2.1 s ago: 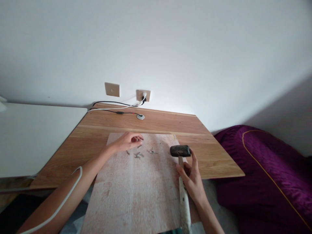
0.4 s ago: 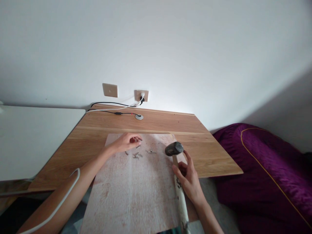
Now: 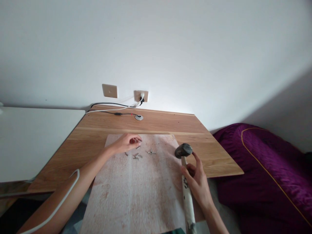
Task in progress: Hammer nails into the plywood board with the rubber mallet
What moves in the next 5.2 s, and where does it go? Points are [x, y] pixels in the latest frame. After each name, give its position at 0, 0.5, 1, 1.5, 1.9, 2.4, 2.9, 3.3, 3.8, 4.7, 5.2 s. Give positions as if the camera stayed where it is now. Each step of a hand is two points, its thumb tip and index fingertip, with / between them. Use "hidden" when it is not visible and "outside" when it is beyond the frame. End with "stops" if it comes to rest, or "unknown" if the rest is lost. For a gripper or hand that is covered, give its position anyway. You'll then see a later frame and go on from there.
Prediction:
small metal nail: [126, 154] [126, 154] [126, 154] [126, 154] [126, 154] [132, 154] [131, 157] [131, 160] [130, 164] hidden hidden
bunch of metal nails: [137, 156] [137, 156] [137, 156] [137, 156] [137, 156] [137, 156] [137, 156] [137, 156] [137, 156] [141, 157] [149, 158]
left hand: [141, 144]/[141, 143] [141, 144]/[142, 143] [140, 144]/[142, 143] [140, 143]/[141, 143] [125, 155]/[127, 150] [130, 154]/[133, 156] [135, 153]/[140, 156] [140, 159]/[144, 149] [130, 167]/[135, 160] [138, 156]/[139, 160] [148, 159]/[150, 164]

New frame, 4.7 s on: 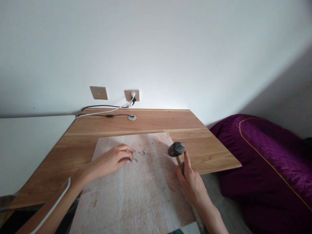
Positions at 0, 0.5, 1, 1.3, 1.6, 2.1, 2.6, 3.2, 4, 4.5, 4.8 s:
bunch of metal nails: [134, 159] [143, 159] [146, 158] stops
small metal nail: hidden hidden hidden hidden [150, 144] [159, 141] stops
left hand: [129, 159]/[131, 163] [140, 161]/[143, 165] [141, 157]/[143, 162] [141, 156]/[145, 159] [150, 145]/[153, 145] [162, 141]/[164, 142] [160, 140]/[163, 141] [160, 141]/[163, 141] [157, 144]/[162, 143] [156, 143]/[162, 140] [158, 140]/[159, 140]

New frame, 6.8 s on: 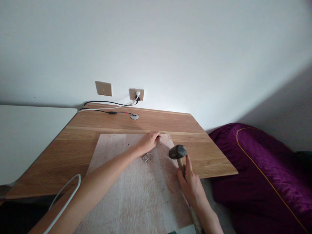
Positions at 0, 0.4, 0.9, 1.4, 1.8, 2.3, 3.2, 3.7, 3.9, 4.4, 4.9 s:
left hand: [158, 138]/[161, 139] [158, 140]/[163, 140] [157, 140]/[161, 141] [157, 140]/[162, 141] [159, 141]/[162, 141] stops

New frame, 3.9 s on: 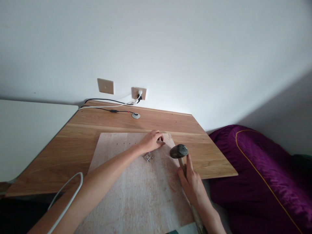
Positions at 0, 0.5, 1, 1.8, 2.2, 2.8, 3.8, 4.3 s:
rubber mallet: [180, 162] [180, 161] [180, 160] [177, 151] [178, 153] [172, 147] [177, 151] [176, 149]
right hand: [180, 167]/[187, 153] [181, 166]/[187, 153] [180, 164]/[185, 150] [176, 153]/[179, 143] [175, 155]/[174, 148] [171, 149]/[170, 141] [175, 152]/[173, 149] [173, 149]/[170, 145]

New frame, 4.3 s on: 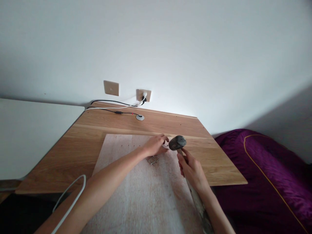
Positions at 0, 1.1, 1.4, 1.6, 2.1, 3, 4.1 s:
left hand: [167, 150]/[168, 144] [169, 152]/[168, 143] [168, 147]/[167, 146] [168, 146]/[168, 147] [170, 154]/[171, 137] [155, 144]/[161, 147] [157, 145]/[161, 146]

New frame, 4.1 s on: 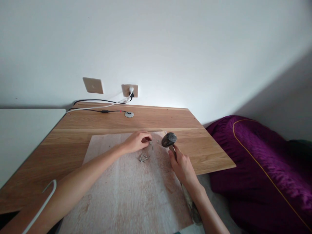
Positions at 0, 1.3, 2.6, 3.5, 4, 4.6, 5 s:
rubber mallet: [172, 150] [171, 149] [163, 144] [166, 145] [160, 145] [163, 143] [166, 145]
left hand: [147, 142]/[151, 142] [148, 141]/[153, 141] [152, 144]/[155, 133] [150, 142]/[154, 134] [152, 146]/[155, 133] [153, 147]/[154, 132] [150, 142]/[154, 135]
right hand: [171, 151]/[169, 145] [171, 151]/[169, 146] [161, 146]/[159, 138] [164, 146]/[163, 140] [159, 147]/[157, 139] [161, 145]/[159, 136] [164, 147]/[163, 141]

